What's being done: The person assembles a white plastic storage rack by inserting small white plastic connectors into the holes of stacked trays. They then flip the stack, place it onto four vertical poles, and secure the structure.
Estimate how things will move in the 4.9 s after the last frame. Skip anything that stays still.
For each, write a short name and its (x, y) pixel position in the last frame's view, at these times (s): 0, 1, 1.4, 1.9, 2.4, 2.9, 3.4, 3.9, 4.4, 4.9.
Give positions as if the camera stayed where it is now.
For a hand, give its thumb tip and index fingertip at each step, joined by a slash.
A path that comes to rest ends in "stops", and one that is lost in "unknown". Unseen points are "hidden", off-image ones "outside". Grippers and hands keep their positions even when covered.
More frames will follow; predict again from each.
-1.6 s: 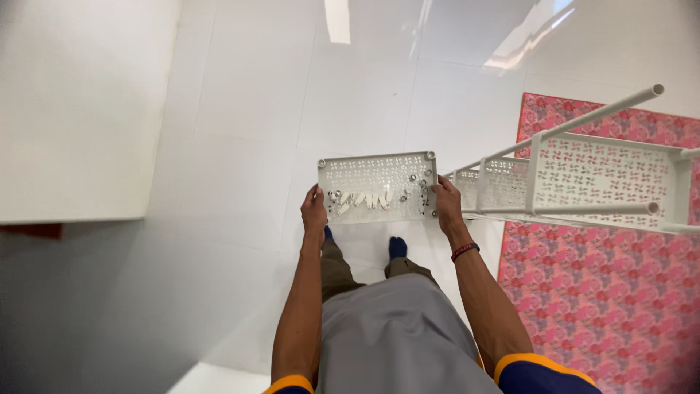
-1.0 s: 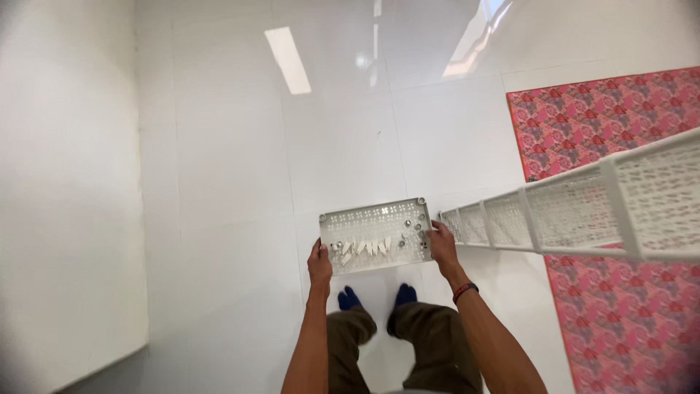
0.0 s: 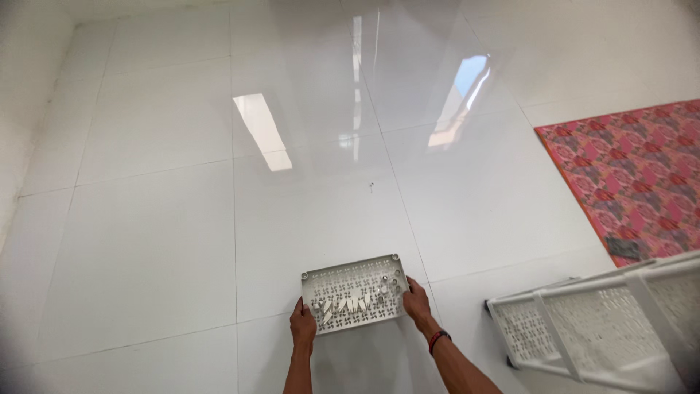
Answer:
white perforated tray holding connectors: (355, 293) (359, 296) (362, 295) (361, 278) stops
left hand: (305, 307)/(304, 298) (307, 306)/(306, 300) (298, 296)/(300, 293) (287, 300)/(291, 295) (300, 324)/(307, 315) (290, 358)/(309, 330) (338, 368)/(356, 335) (529, 385)/(523, 347) outside outside
right hand: (408, 294)/(406, 278) (410, 292)/(410, 279) (415, 273)/(411, 268) (405, 268)/(400, 263) (453, 284)/(436, 277) (580, 308)/(522, 286) outside/(633, 312) outside outside outside

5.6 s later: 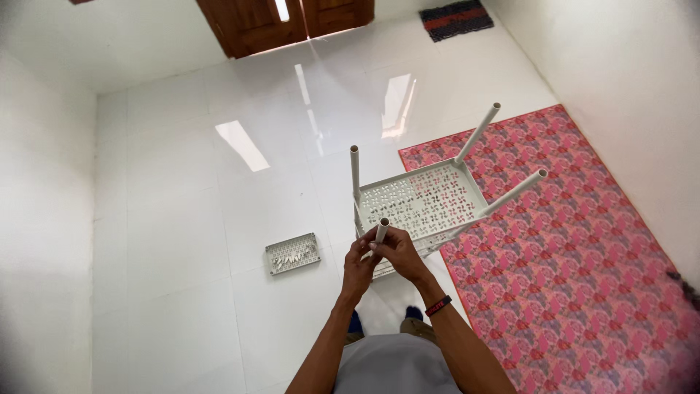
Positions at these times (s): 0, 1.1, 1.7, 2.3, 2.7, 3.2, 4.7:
white rack pole: (380, 235) (392, 230) stops
left hand: (378, 251)/(373, 233) (386, 249)/(386, 238) (383, 252)/(383, 230) (386, 250)/(387, 239) stops
right hand: (371, 245)/(366, 238) (368, 235)/(384, 248) (371, 228)/(385, 245) (368, 236)/(388, 244) (373, 230)/(384, 248) stops

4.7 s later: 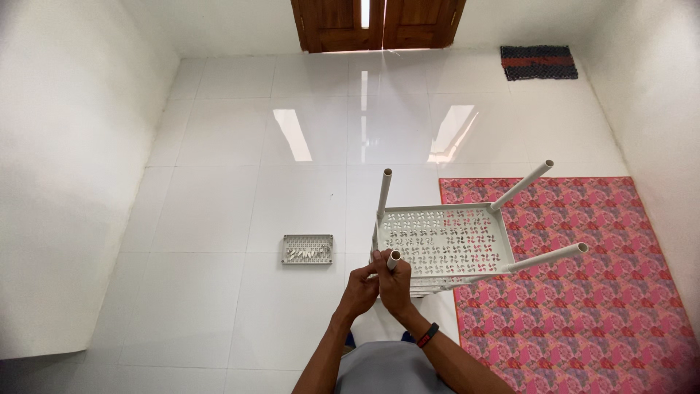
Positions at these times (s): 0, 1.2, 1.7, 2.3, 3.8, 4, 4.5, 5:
white rack pole: (389, 264) (388, 268) (389, 268) (389, 268) (389, 271) (389, 266) (393, 266) (427, 245)
right hand: (377, 255)/(381, 274) (379, 264)/(380, 276) (371, 261)/(386, 276) (371, 268)/(385, 283) (376, 261)/(381, 280) (370, 260)/(382, 281) (373, 259)/(384, 277) (406, 242)/(413, 257)

